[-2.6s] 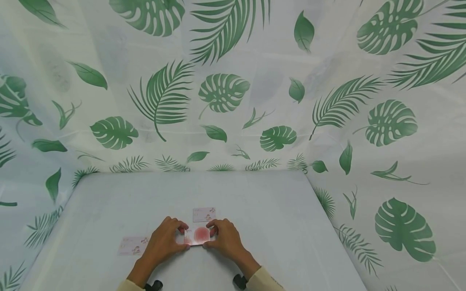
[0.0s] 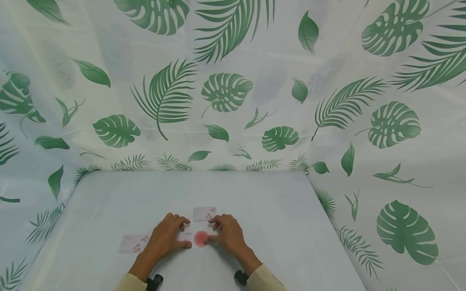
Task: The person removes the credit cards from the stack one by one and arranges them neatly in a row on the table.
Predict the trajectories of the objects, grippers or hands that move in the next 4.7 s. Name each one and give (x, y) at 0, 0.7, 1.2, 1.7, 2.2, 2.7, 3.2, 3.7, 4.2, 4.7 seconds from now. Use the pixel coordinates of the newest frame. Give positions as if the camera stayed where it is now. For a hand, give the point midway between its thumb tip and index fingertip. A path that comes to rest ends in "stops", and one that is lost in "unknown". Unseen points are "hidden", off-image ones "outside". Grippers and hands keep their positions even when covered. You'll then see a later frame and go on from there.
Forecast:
left hand: (199, 233) (201, 225) (202, 221) (203, 216) (204, 215) (205, 213) stops
right hand: (217, 230) (219, 222) (221, 219) (221, 217) (222, 213) stops

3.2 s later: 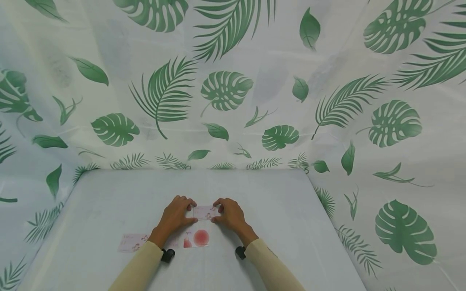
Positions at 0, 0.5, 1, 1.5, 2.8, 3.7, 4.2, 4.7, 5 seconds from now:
pale pink patterned card: (205, 213) (205, 212) (205, 211) (206, 211) (209, 212) (215, 216) (217, 220) (218, 222) (219, 225)
left hand: (205, 212) (205, 212) (206, 211) (208, 211) (210, 212) (216, 217) (218, 219) (220, 222) (220, 223)
right hand: (221, 212) (220, 211) (221, 210) (221, 210) (224, 211) (229, 216) (231, 219) (233, 222) (233, 224)

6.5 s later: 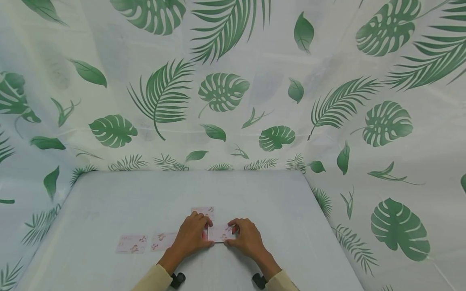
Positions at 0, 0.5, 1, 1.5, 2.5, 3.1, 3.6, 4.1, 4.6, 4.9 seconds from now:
left hand: (220, 234) (221, 235) (221, 236) (221, 235) (216, 226) (211, 222) (208, 217) (205, 214) stops
right hand: (235, 233) (235, 235) (236, 236) (235, 233) (231, 223) (226, 219) (224, 215) (222, 213) stops

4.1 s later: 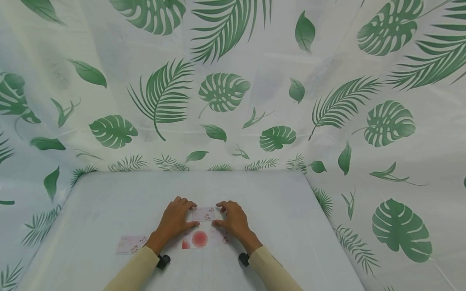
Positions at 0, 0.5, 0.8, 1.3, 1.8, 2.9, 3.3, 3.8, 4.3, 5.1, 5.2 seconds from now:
pale pink patterned card: (204, 214) (204, 214) (204, 214) (203, 214) (203, 213) (204, 211) (204, 209) (207, 209) (210, 210) (216, 211) (216, 211)
left hand: (206, 215) (205, 213) (204, 213) (204, 213) (204, 213) (206, 211) (206, 210) (209, 210) (212, 210) (217, 211) (218, 211)

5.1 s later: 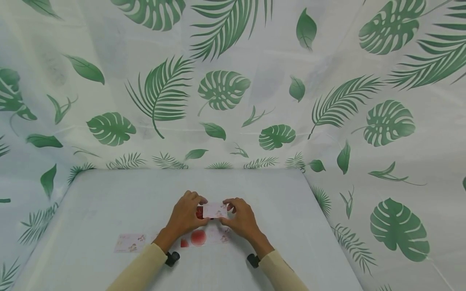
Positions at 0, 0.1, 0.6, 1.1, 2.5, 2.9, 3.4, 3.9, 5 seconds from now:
pale pink patterned card: (215, 210) (216, 210) (219, 211) (221, 212) (230, 217) (232, 218) (235, 220) (237, 220) (244, 224)
left hand: (216, 210) (217, 210) (220, 210) (223, 211) (231, 215) (234, 216) (237, 218) (239, 219) (244, 222)
right hand: (229, 210) (230, 210) (233, 211) (236, 212) (244, 216) (246, 218) (249, 220) (251, 221) (258, 223)

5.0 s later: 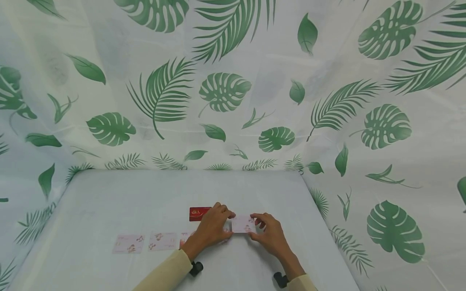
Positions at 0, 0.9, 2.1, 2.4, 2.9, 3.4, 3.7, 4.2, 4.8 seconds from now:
pale pink patterned card: (243, 225) (245, 230) (245, 233) (245, 234) (246, 234) (241, 235) stops
left hand: (243, 223) (243, 230) (244, 232) (244, 233) (244, 233) (244, 232) (242, 231) (234, 227) (225, 224)
right hand: (257, 224) (259, 230) (260, 232) (260, 233) (260, 233) (259, 229) (255, 223) (246, 219) (235, 218)

